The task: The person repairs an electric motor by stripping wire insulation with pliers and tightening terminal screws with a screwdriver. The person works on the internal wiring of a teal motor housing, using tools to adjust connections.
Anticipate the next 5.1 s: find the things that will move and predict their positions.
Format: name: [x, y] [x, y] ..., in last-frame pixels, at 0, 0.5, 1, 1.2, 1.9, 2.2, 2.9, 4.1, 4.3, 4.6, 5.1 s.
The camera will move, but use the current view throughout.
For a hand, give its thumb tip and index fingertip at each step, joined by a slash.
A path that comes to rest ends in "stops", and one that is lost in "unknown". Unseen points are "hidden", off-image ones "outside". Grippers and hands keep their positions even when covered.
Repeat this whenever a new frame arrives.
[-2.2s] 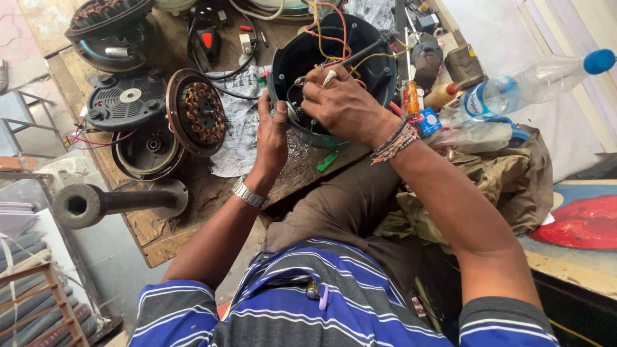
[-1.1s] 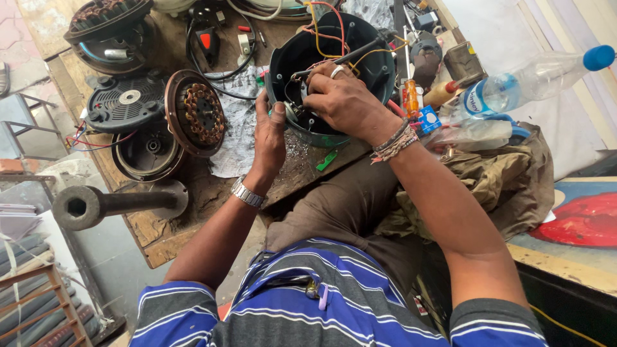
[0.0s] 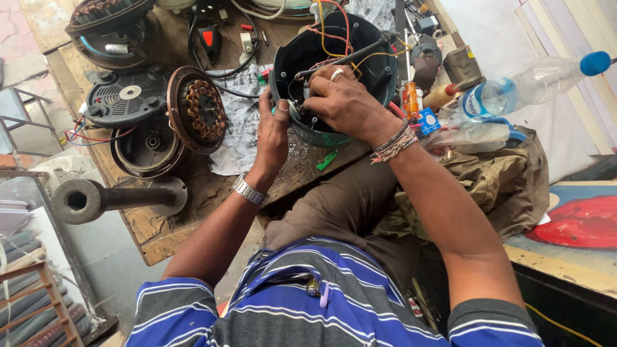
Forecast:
thin dark wire with metal terminal: [294, 90] [293, 89] [294, 92] [294, 91] [294, 90] [293, 89] [294, 89] [297, 91] [294, 88] [297, 48] [306, 66]
left hand: [282, 103]/[276, 82] [281, 103]/[276, 82] [283, 103]/[277, 82] [281, 104]/[275, 83] [285, 102]/[278, 80] [283, 102]/[275, 80] [284, 102]/[276, 81] [286, 104]/[277, 81] [285, 103]/[278, 82] [284, 102]/[278, 82] [293, 103]/[256, 75]
right hand: [316, 112]/[306, 106] [316, 111]/[308, 105] [314, 112]/[311, 109] [312, 108]/[315, 108] [314, 110]/[311, 106] [314, 111]/[310, 107] [312, 110]/[308, 106] [311, 114]/[312, 107] [301, 97]/[304, 89] [299, 49]/[299, 41] [315, 74]/[316, 65]

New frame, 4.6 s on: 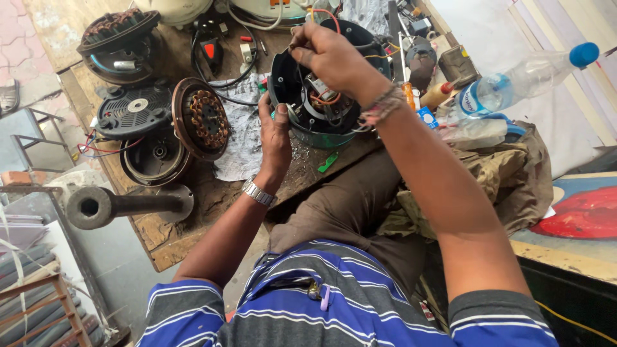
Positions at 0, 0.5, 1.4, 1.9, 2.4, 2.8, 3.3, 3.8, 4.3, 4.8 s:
thin dark wire with metal terminal: [292, 54] [301, 71] [307, 91] [315, 93] [307, 97] [292, 91] stops
left hand: [281, 107]/[275, 88] [289, 108]/[253, 82] [310, 101]/[307, 97] [311, 101]/[309, 94] [307, 109]/[302, 110] [295, 144]/[260, 84] [305, 136]/[266, 91] [305, 137]/[267, 90] [307, 134]/[267, 88] [302, 127]/[263, 86]
right hand: [294, 55]/[294, 46] [310, 78]/[310, 70] [309, 99]/[305, 87] [326, 100]/[322, 92] [318, 107]/[321, 102] [316, 115]/[314, 114] [317, 113]/[311, 110] [315, 116]/[310, 112] [312, 118]/[309, 116] [312, 121]/[313, 113]

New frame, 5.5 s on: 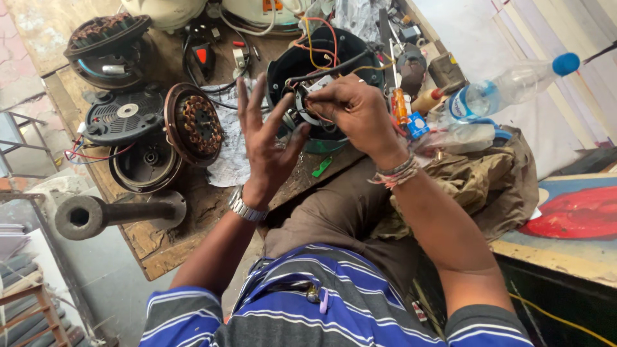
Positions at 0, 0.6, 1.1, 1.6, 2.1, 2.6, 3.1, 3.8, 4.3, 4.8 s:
red-handled pliers: [381, 108] [379, 105] [377, 115] [423, 105] [370, 104] [373, 105] [375, 106] [364, 185] [303, 183] [311, 183]
thin dark wire with metal terminal: [304, 95] [326, 75] [319, 82] [321, 81] [314, 85] [319, 88] [319, 88] [320, 80] [312, 85] [306, 98]
left hand: [306, 126]/[292, 97] [311, 81]/[316, 62] [307, 86]/[312, 78] [310, 90]/[317, 82] [312, 95]/[318, 87] [315, 98]/[323, 88] [317, 99]/[324, 90] [309, 93]/[313, 79] [312, 96]/[311, 82] [302, 109]/[300, 97]
right hand: [312, 108]/[312, 97] [374, 127]/[375, 110] [374, 124]/[382, 118] [409, 132]/[413, 128] [378, 129]/[375, 107] [396, 129]/[383, 109] [393, 132]/[380, 110] [383, 194]/[369, 181] [326, 209]/[318, 196] [302, 122]/[294, 85]

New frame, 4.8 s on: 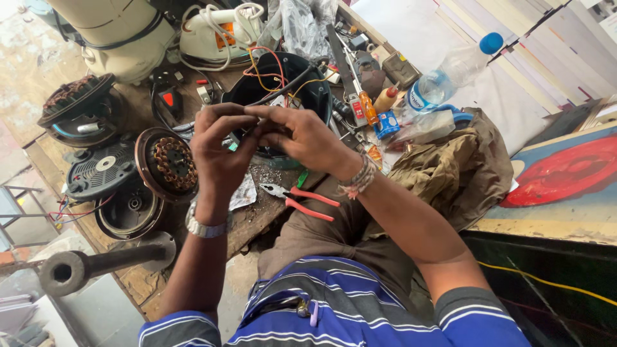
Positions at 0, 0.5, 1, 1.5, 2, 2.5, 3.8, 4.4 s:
thin dark wire with metal terminal: [259, 119] [254, 110] [245, 116] stops
left hand: [259, 129]/[252, 118] [217, 119]/[196, 96] [227, 120]/[215, 100] [228, 120]/[215, 101] [227, 121]/[211, 101] stops
right hand: [261, 141]/[246, 108] [269, 127]/[265, 119] [267, 138]/[265, 136] [265, 136]/[268, 133] [265, 130]/[262, 132] stops

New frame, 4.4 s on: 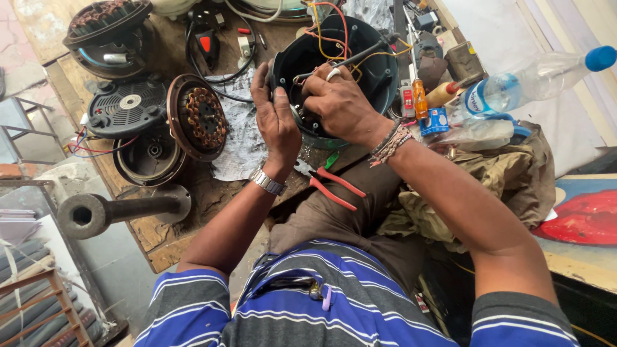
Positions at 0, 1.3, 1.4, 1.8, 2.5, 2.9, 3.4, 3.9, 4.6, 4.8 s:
red-handled pliers: [320, 179] [320, 179] [320, 179] [313, 183] [360, 176] [339, 169] [325, 157] stops
teal motor housing: [335, 82] [332, 95] stops
thin dark wire with metal terminal: [297, 87] [335, 87] [323, 80] [334, 88] [336, 90] [330, 90] [325, 85] stops
left hand: [278, 91]/[262, 63] [326, 91]/[330, 81] [311, 85]/[314, 79] [324, 97]/[329, 87] [325, 96]/[329, 85] [323, 97]/[325, 85] stops
right hand: [315, 109]/[310, 110] [354, 103]/[366, 83] [376, 130]/[389, 120] [325, 207]/[324, 179] [374, 212]/[357, 210] [374, 195]/[324, 192] [352, 182]/[313, 183] [350, 182]/[316, 186] stops

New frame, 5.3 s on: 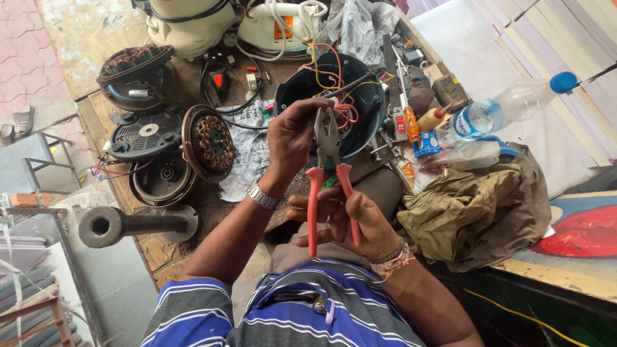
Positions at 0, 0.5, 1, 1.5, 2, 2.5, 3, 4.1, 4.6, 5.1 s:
red-handled pliers: [329, 171] [334, 167] [335, 168] [338, 216] [334, 201] stops
thin dark wire with metal terminal: [327, 106] [327, 104] [326, 105] [324, 102] [321, 110] [306, 119] [299, 107] [301, 112] [300, 105] [300, 105]
red and yellow wire bunch: [327, 67] [327, 67] [327, 67] [327, 67] [327, 67] [327, 67] [327, 67] [327, 67] [323, 67] [363, 73]
left hand: [321, 115]/[326, 105] [322, 115]/[327, 106] [322, 114]/[327, 106] [320, 113]/[321, 102] [319, 119]/[317, 110] [305, 131]/[302, 112] [282, 111]/[268, 88] stops
right hand: [363, 196]/[312, 191] [361, 188]/[327, 194] [364, 188]/[332, 194] [352, 243]/[357, 224] [348, 180]/[349, 164] [315, 129]/[312, 123] [312, 130]/[312, 129] [312, 133]/[308, 133] [299, 52]/[313, 24] [314, 123]/[318, 113]

